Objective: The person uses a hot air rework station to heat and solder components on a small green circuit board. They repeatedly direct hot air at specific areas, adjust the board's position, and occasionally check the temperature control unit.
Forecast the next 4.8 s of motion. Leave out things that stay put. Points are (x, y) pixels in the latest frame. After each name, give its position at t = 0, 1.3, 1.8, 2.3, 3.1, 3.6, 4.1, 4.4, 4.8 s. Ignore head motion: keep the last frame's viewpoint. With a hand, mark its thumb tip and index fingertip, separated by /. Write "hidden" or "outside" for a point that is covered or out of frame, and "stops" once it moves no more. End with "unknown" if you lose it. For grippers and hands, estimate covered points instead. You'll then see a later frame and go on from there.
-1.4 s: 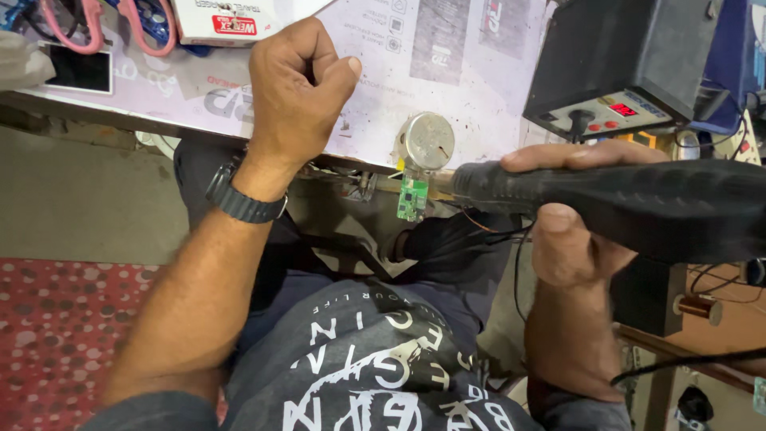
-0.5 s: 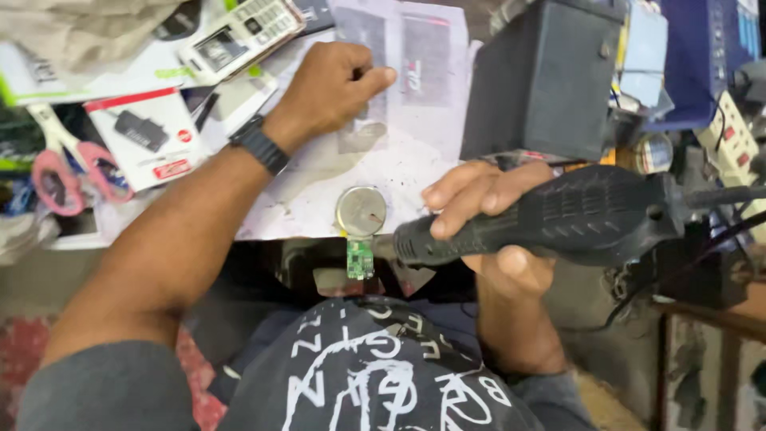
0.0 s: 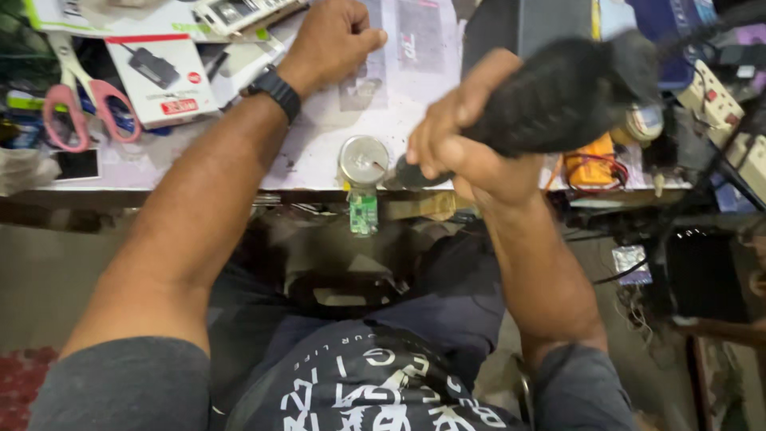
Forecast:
black hot air gun: (521, 114) (502, 164) (485, 147) (510, 155) (529, 156) (559, 158) (553, 150) (542, 157) (543, 161)
right hand: (445, 154)/(474, 115) (480, 180)/(491, 143) (445, 163)/(462, 133) (467, 172)/(488, 141) (500, 160)/(520, 132) (509, 170)/(531, 138) (519, 185)/(528, 141) (505, 181)/(518, 138) (509, 186)/(528, 145)

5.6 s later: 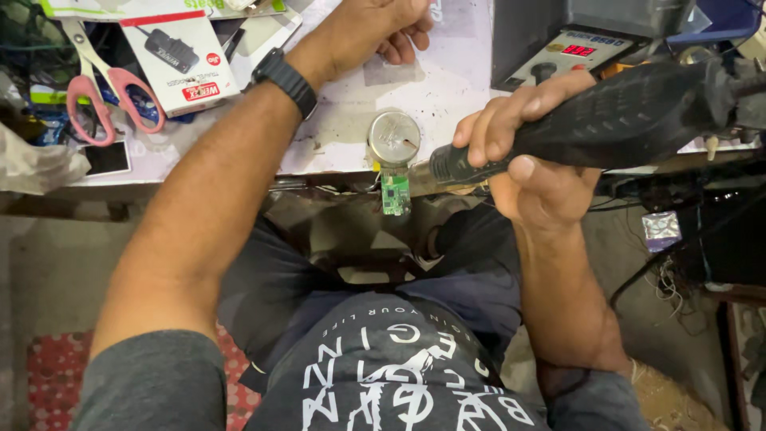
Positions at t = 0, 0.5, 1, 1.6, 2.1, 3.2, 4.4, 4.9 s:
black hot air gun: (574, 128) (577, 135) (566, 144) (554, 155) (577, 139) (554, 144) (571, 155) (570, 161)
left hand: (417, 5)/(422, 29) (412, 43)/(412, 32) (410, 31)/(411, 20) (411, 36)/(411, 27) stops
right hand: (523, 161)/(545, 103) (533, 164)/(558, 116) (528, 169)/(556, 118) (502, 185)/(532, 129) (538, 163)/(567, 105) (504, 180)/(526, 125) (522, 187)/(550, 134) (518, 192)/(546, 138)

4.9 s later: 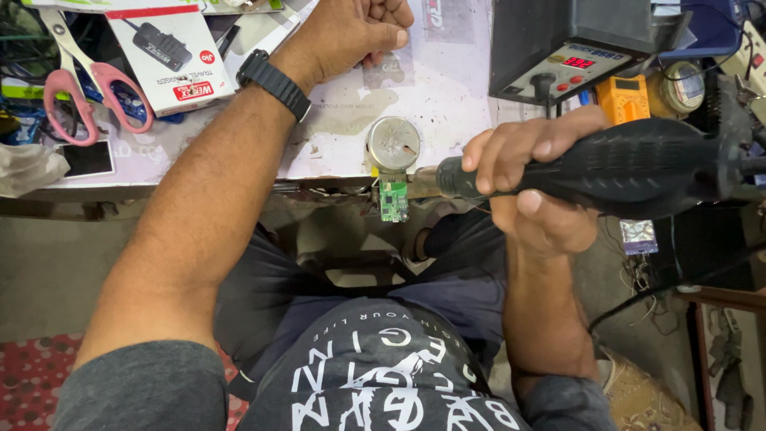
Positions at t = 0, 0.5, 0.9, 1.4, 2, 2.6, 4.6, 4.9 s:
black hot air gun: (574, 168) (553, 168) (565, 171) (578, 163) (548, 173) (563, 182) (634, 246) (621, 300)
right hand: (521, 197)/(551, 144) (492, 200)/(521, 146) (512, 201)/(541, 147) (533, 193)/(562, 142) (497, 201)/(522, 150) (524, 210)/(543, 160) (651, 228)/(675, 187) (661, 226)/(683, 189)

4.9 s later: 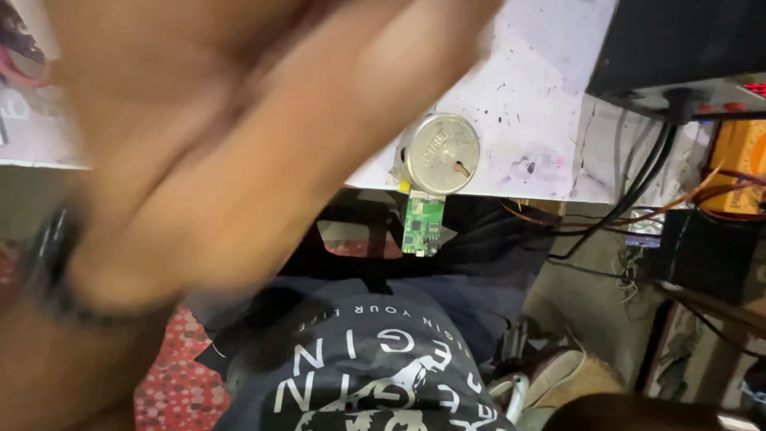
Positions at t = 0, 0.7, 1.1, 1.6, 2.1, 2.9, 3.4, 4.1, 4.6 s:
black hot air gun: (694, 421) outside outside (735, 323) (701, 334) (659, 291) (672, 269) (669, 283) (652, 305)

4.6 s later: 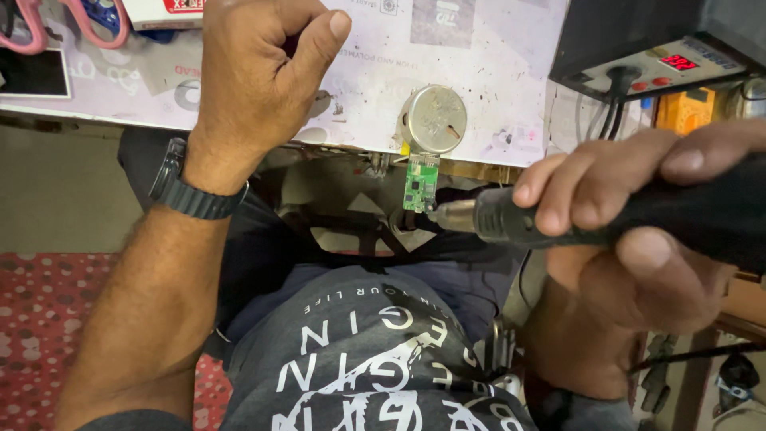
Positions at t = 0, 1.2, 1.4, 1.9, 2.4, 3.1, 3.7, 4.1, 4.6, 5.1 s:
black hot air gun: (634, 213) (621, 212) (613, 202) (613, 196) (627, 162) (635, 191) (646, 177) (662, 155) (649, 122) (687, 141)
left hand: (344, 15)/(324, 56) (338, 17)/(316, 66) (337, 19)/(319, 70) (334, 19)/(322, 61) (342, 28)/(324, 55) (339, 24)/(323, 50) (340, 25)/(323, 50) (344, 38)/(331, 51) (340, 39)/(328, 50) (337, 44)/(325, 47)
right hand: (638, 237)/(686, 160) (589, 225)/(641, 160) (583, 220)/(635, 155) (586, 212)/(641, 135) (605, 178)/(662, 104) (610, 206)/(665, 138) (609, 195)/(663, 128) (624, 169)/(671, 106) (585, 136)/(642, 67) (633, 152)/(688, 84)

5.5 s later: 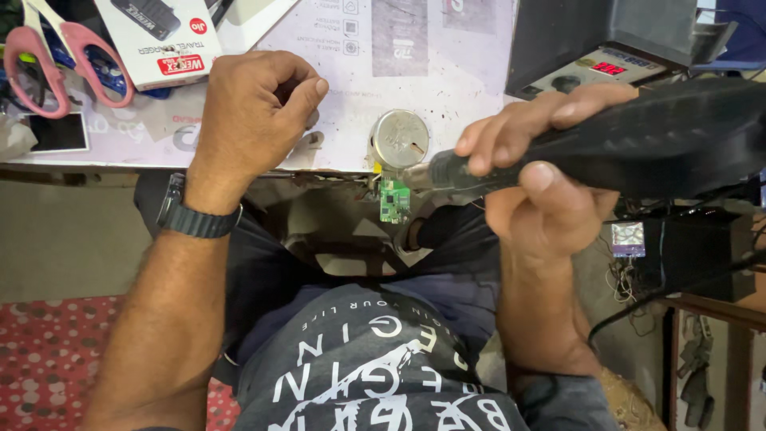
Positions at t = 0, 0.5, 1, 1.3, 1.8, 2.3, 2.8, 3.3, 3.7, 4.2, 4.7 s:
black hot air gun: (586, 150) (588, 154) (609, 145) (606, 169) (621, 156) (757, 170) (744, 144) (745, 135) (733, 126) (591, 168) (568, 151)
left hand: (321, 82)/(314, 86) (323, 80)/(313, 84) (321, 81)/(313, 85) (324, 81)/(315, 87) (329, 70)/(325, 74) (329, 57)/(325, 61) (317, 36)/(404, 51) (327, 42)/(415, 58) (329, 49)/(415, 65) (237, 37)/(319, 38) (288, 34)/(329, 44)
right hand: (538, 168)/(573, 110) (528, 170)/(566, 114) (570, 158)/(611, 98) (562, 184)/(598, 125) (570, 174)/(592, 129) (762, 191)/outside (763, 162)/outside outside outside (558, 184)/(579, 137) (538, 161)/(558, 117)

